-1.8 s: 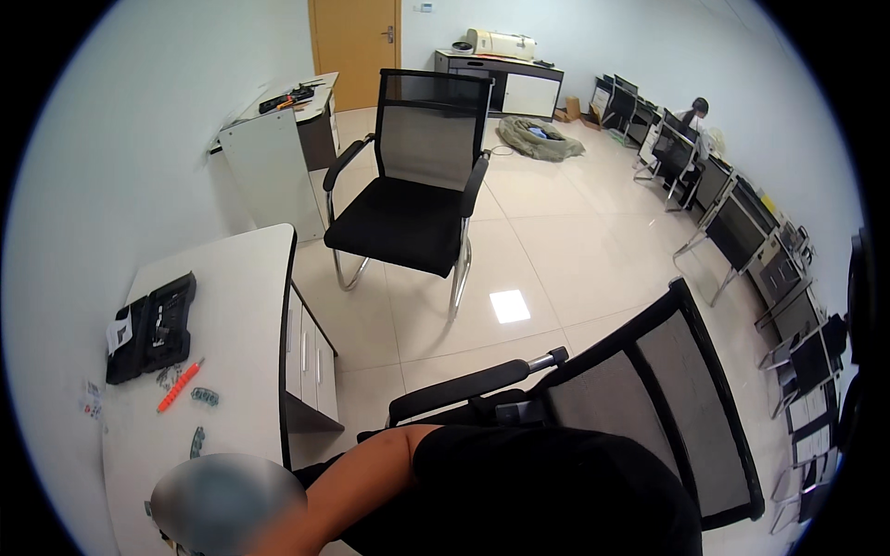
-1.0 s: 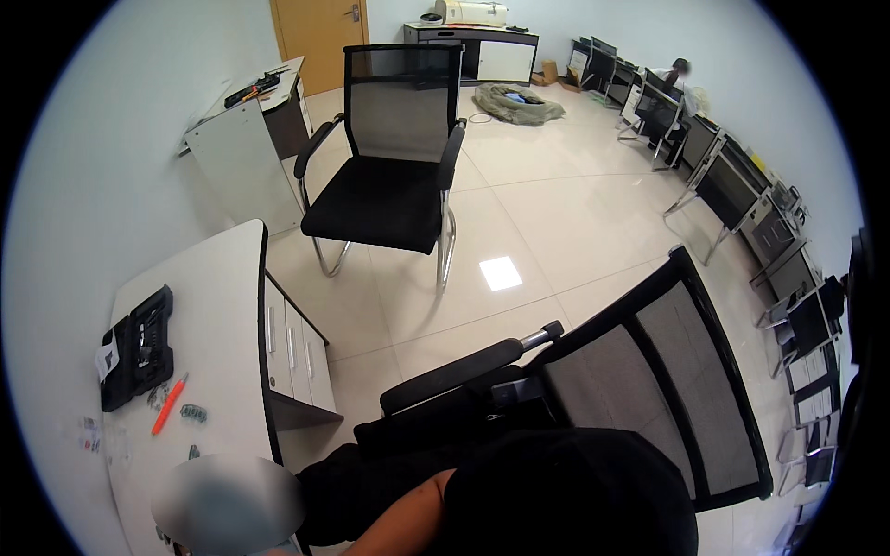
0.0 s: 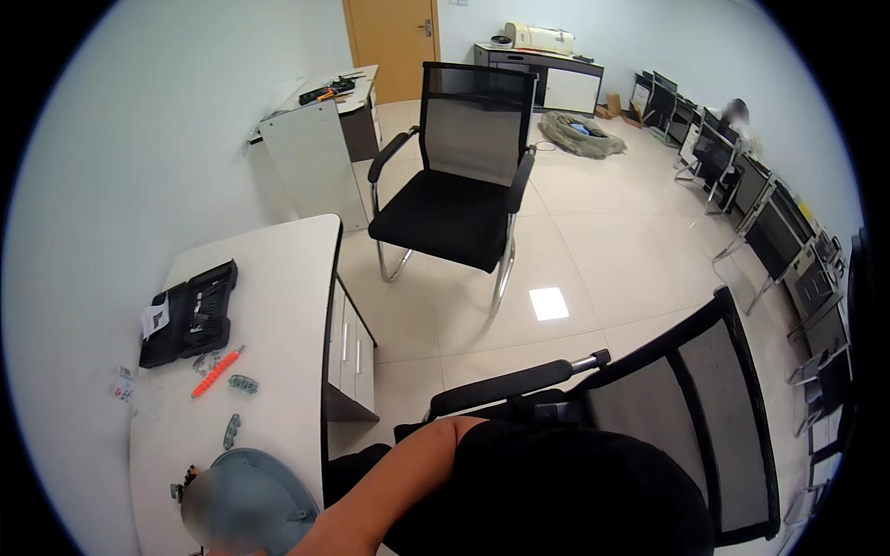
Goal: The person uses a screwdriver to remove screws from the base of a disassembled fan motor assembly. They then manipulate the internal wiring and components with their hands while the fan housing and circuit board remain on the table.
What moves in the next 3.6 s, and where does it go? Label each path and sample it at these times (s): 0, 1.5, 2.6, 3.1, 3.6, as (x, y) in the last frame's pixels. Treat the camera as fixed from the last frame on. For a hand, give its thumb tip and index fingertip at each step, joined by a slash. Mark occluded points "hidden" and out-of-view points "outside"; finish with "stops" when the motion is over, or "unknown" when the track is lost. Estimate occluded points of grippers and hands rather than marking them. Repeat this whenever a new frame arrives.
left hand: (257, 539)/(225, 535) (256, 541)/(231, 536) (276, 551)/(254, 541) (268, 545)/(247, 538) (234, 543)/(212, 547)
right hand: outside outside outside outside (345, 506)/(362, 554)

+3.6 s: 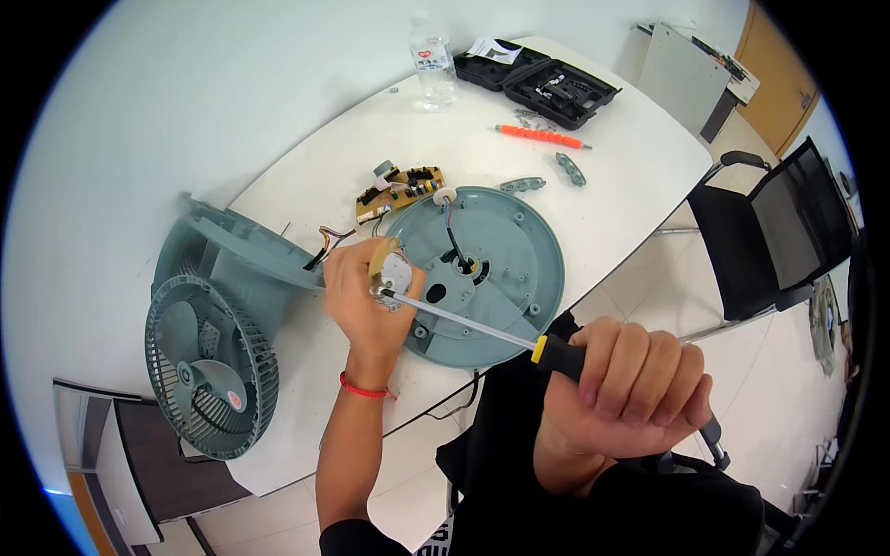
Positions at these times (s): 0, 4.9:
small silver motor with tan linkage arm: (394, 274) (449, 308)
left hand: (406, 263)/(385, 245) (442, 307)/(437, 283)

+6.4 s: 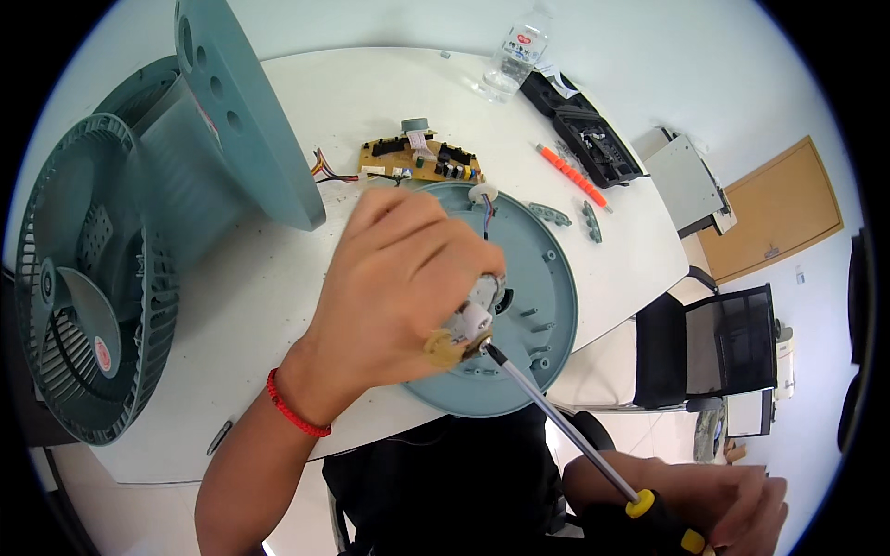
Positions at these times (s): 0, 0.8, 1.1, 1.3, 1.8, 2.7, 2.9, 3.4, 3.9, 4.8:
black and yellow screwdriver: (626, 491) (652, 471) (652, 468) (647, 461) (650, 457) (621, 424) (618, 431) (613, 454) (615, 452) (702, 425)
small silver motor with tan linkage arm: (476, 303) (478, 350) (474, 336) (480, 321) (435, 368) (433, 347) (443, 348) (443, 349) (443, 346) (412, 322)
left hand: (469, 311)/(481, 279) (482, 357)/(495, 320) (473, 330)/(479, 299) (476, 318)/(473, 282) (450, 377)/(434, 335) (455, 360)/(452, 309) (444, 354)/(462, 316) (438, 353)/(468, 327) (441, 349)/(471, 320) (406, 346)/(436, 306)

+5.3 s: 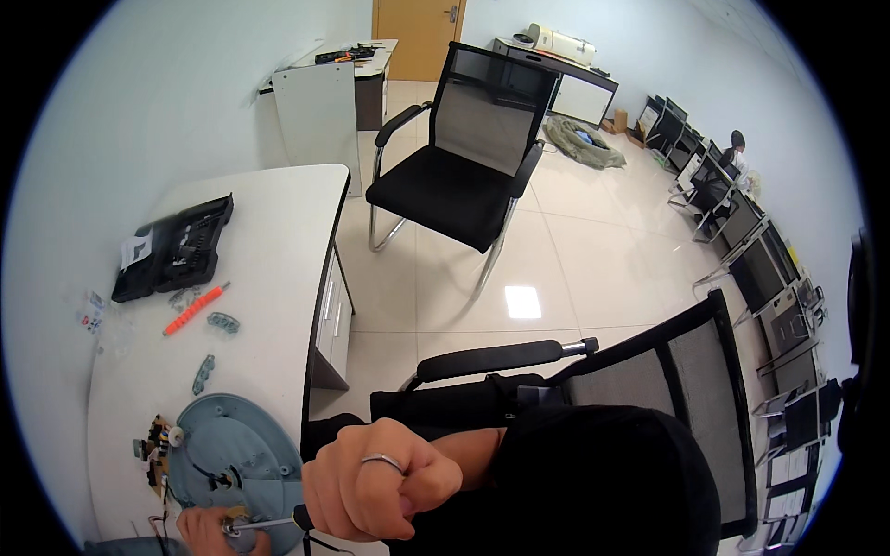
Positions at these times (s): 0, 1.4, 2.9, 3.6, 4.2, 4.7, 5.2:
black and yellow screwdriver: (289, 521) outside (270, 546) (318, 538) (317, 492) (286, 531) (299, 505)
small silver motor with tan linkage arm: (236, 532) (230, 521) (204, 513) (231, 512) (225, 516) (234, 515) (232, 519)
left hand: (252, 537)/(224, 518) (240, 515)/(213, 510) (221, 506)/(191, 502) (248, 516)/(219, 506) (227, 508)/(203, 504) (246, 512)/(218, 501) (241, 516)/(214, 507)
right hand: (408, 515)/(418, 533) outside outside/(310, 536) outside (401, 465)/(399, 495) outside outside

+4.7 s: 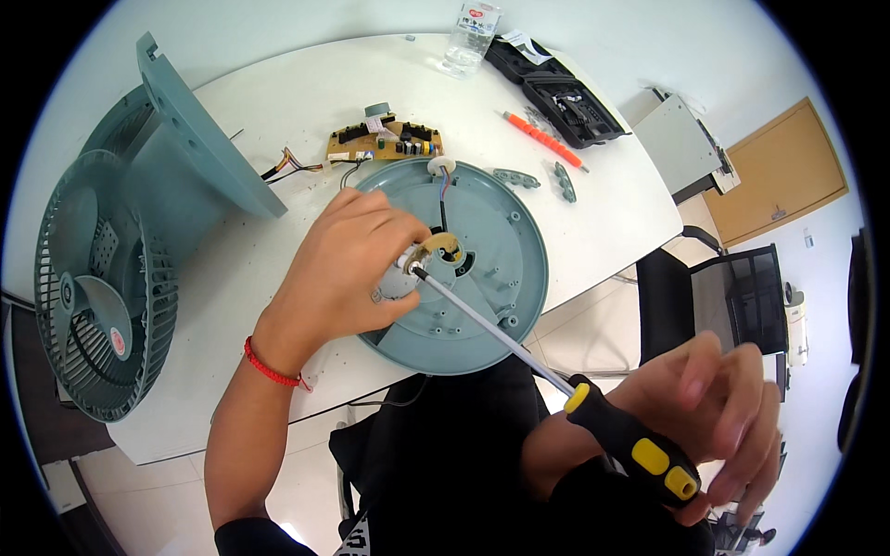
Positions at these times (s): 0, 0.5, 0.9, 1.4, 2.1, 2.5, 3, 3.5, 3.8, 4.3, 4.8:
black and yellow screwdriver: (565, 388) (576, 378) (584, 356) (597, 362) (607, 366) (572, 391) (575, 433) (599, 400) (605, 407) (593, 418) (614, 395)
small silver motor with tan linkage arm: (399, 274) (396, 274) (404, 251) (407, 273) (408, 267) (384, 251) (422, 305) (414, 286) (406, 284) (411, 303) (415, 291)
left hand: (408, 287)/(416, 249) (400, 283)/(409, 248) (407, 253)/(411, 222) (401, 283)/(416, 251) (410, 263)/(415, 235) (408, 253)/(397, 218) (424, 310)/(430, 281) (444, 288)/(423, 258) (455, 295)/(414, 252) (413, 313)/(430, 281) (408, 303)/(428, 273)
right hand: (707, 536)/(726, 509) (722, 514)/(693, 505) (731, 420)/(703, 431) (713, 519)/(751, 489) (754, 461)/(728, 456) (733, 467)/(709, 465) outside/(644, 544) (733, 503)/(701, 486) (731, 523)/(696, 506) (699, 532)/(670, 517) (765, 500)/(724, 491)

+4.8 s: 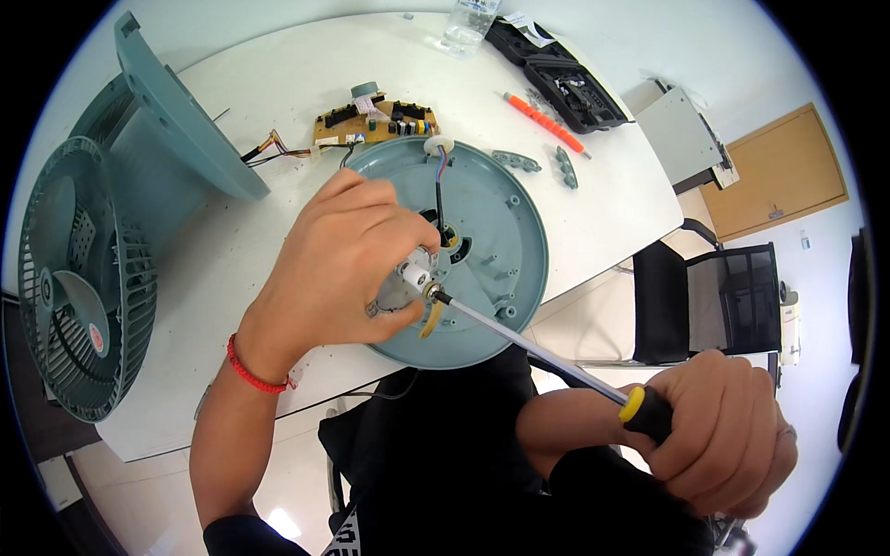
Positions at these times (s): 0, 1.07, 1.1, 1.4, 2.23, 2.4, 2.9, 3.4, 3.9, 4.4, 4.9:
black and yellow screwdriver: (616, 396) (585, 422) (584, 418) (606, 387) (587, 378) (594, 353) (600, 382) (618, 372) (629, 351) (623, 353) (625, 397)
small silver motor with tan linkage arm: (403, 281) (401, 291) (400, 289) (407, 279) (386, 240) (377, 234) (393, 288) (401, 292) (404, 288) (392, 285) (404, 308)
left hand: (396, 293)/(417, 261) (392, 302)/(418, 272) (390, 303)/(417, 273) (395, 292)/(423, 259) (391, 245)/(399, 203) (397, 255)/(393, 209) (393, 299)/(406, 271) (400, 303)/(412, 270) (401, 293)/(417, 258) (395, 288)/(411, 249) (398, 328)/(419, 287)
right hand: (766, 510)/(727, 500) outside/(715, 554) outside (760, 519)/(723, 496) (751, 440)/(706, 454) (760, 449)/(723, 447) (735, 544)/(698, 547) (792, 488)/(733, 470) (800, 375)/(743, 430) (773, 395)/(736, 416) (757, 522)/(721, 525)

